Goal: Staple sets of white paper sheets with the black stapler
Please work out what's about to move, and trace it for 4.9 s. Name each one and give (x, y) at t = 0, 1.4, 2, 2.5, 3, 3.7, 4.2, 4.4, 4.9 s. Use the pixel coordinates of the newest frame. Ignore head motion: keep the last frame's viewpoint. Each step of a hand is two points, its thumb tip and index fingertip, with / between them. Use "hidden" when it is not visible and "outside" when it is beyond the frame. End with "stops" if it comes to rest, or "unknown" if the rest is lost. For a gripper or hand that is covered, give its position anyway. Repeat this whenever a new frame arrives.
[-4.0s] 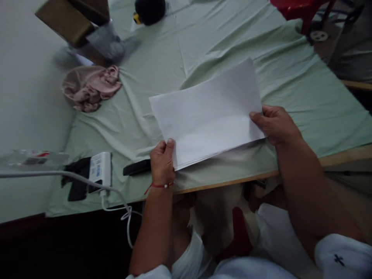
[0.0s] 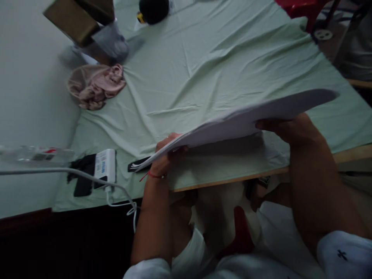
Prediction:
stack of white paper sheets: (227, 127) (208, 114) (206, 107) (200, 105) (199, 99) (205, 101) (197, 125) (193, 125) (197, 126)
black stapler: (141, 165) (141, 165) (141, 165) (141, 165) (141, 165) (141, 165) (141, 165) (141, 165) (150, 162)
left hand: (188, 147)/(183, 142) (191, 150)/(186, 163) (192, 154)/(179, 157) (184, 150)/(172, 152) (174, 143)/(167, 146) (149, 146)/(146, 149) (128, 151)/(127, 154) (131, 149)/(136, 146) (140, 150)/(144, 144)
right hand: (250, 125)/(258, 110) (251, 105)/(270, 116) (240, 124)/(251, 129) (235, 132)/(245, 133) (235, 119)/(240, 114) (229, 121)/(242, 124) (219, 137)/(230, 137) (216, 138)/(225, 137) (221, 137)/(226, 138)

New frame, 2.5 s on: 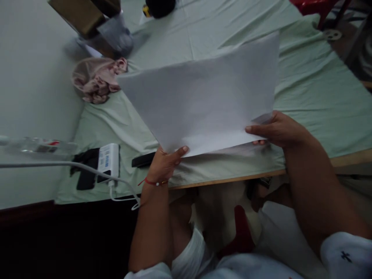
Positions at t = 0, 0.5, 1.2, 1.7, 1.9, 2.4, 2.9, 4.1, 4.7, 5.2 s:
stack of white paper sheets: (208, 101) (209, 94) (213, 98) (203, 121) (200, 122) (203, 122) (198, 122) (211, 110) (228, 105) (236, 95)
black stapler: (146, 160) (146, 160) (146, 160) (146, 160) (146, 160) (154, 158) (156, 157) (145, 161) stops
left hand: (191, 147)/(178, 148) (181, 138)/(173, 142) (155, 141)/(151, 144) (133, 146)/(131, 148) (136, 144)/(140, 141) (144, 145)/(148, 139) (151, 146)/(150, 139) (179, 137)/(175, 148) (193, 129)/(188, 137) (194, 129)/(187, 140)
right hand: (243, 130)/(253, 132) (245, 116)/(249, 111) (237, 119)/(251, 122) (225, 135)/(237, 135) (223, 135)/(232, 135) (228, 134)/(234, 136) (221, 136)/(229, 135) (247, 112)/(251, 112) (266, 104)/(270, 104) (273, 104)/(275, 100)

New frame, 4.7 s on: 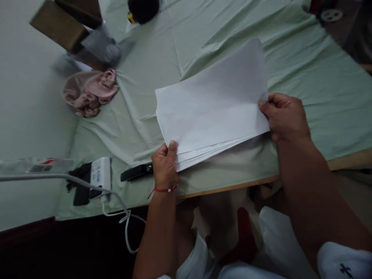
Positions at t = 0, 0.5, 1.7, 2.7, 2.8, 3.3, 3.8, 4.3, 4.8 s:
stack of white paper sheets: (214, 109) (221, 98) (210, 109) (208, 109) (198, 108) (212, 119) (206, 112) (188, 110) (184, 115)
left hand: (178, 138)/(176, 146) (179, 139)/(175, 150) (165, 138)/(171, 136) (172, 152)/(160, 140) unknown
right hand: (256, 104)/(259, 104) (264, 102)/(265, 98) (251, 100)/(256, 102) (247, 113)/(253, 106) (242, 117)/(249, 110) (242, 122)/(255, 112) (240, 131)/(248, 119) unknown

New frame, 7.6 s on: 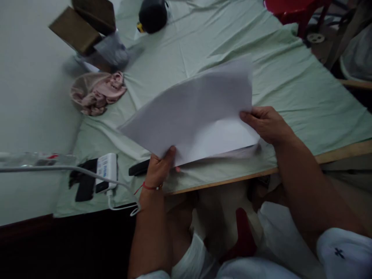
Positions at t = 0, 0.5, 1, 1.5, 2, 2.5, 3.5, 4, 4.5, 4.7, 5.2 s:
stack of white paper sheets: (199, 116) (183, 112) (189, 113) (189, 111) (196, 123) (212, 136) (206, 123) (207, 123) (206, 122) (198, 130) (194, 132)
black stapler: (141, 168) (141, 168) (141, 168) (141, 168) (141, 168) (141, 168) (141, 168) (141, 168) (141, 168) (141, 168) (152, 165)
left hand: (176, 146)/(172, 146) (174, 146)/(168, 146) (182, 148)/(174, 148) (182, 146)/(176, 147) (180, 156)/(180, 156) (182, 158)/(184, 156) (179, 165)/(179, 163) (175, 163)/(174, 172) (129, 159)/(134, 161) (127, 161)/(129, 161) (146, 160)/(147, 151)
right hand: (234, 116)/(244, 125) (233, 120)/(244, 126) (239, 111)/(247, 122) (245, 116)/(257, 126) (249, 128)/(253, 130) (244, 135)/(250, 135) (237, 132)/(246, 129) (233, 135)/(241, 134) (229, 135)/(237, 133) (220, 140)/(235, 142) (215, 141)/(222, 143)

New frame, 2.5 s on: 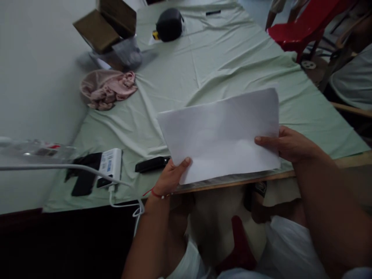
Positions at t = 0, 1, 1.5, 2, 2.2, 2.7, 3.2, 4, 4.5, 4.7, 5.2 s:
stack of white paper sheets: (222, 139) (218, 127) (219, 127) (216, 127) (209, 133) (203, 135) (204, 136) (77, 124) (234, 79) (201, 127) (212, 134)
left hand: (192, 157)/(192, 157) (191, 163)/(187, 163) (186, 162)/(182, 171) (141, 154)/(144, 157) (137, 157)/(138, 157) (152, 158)/(153, 149) (158, 157)/(161, 148) (225, 172)/(224, 168) (212, 162)/(216, 167) unknown
right hand: (253, 141)/(256, 142) (247, 138)/(254, 136) (242, 140)/(249, 140) (238, 140)/(245, 139) (229, 144)/(242, 147) (223, 145)/(229, 147) (222, 139)/(226, 139) (146, 132)/(152, 143) (247, 107)/(249, 109) (232, 136)/(239, 135) (238, 136)/(241, 141)

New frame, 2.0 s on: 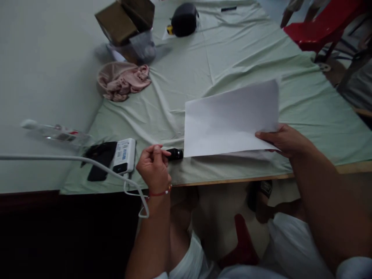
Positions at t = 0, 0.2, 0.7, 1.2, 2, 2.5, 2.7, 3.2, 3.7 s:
stack of white paper sheets: (231, 122) (224, 128) (217, 130) (217, 131) (116, 106) (257, 74) (221, 120) (227, 129) (223, 127)
left hand: (159, 144)/(160, 147) (153, 147)/(154, 147) (164, 150)/(165, 142) (171, 149)/(173, 141) (236, 168)/(235, 165) (224, 157)/(227, 162) unknown
right hand: (253, 137)/(260, 136) (244, 140)/(257, 143) (236, 141)/(243, 143) (236, 135)/(239, 136) (173, 120)/(179, 131) (267, 103)/(269, 106) (252, 130)/(257, 131) (253, 133)/(256, 138) (261, 133)/(258, 131)

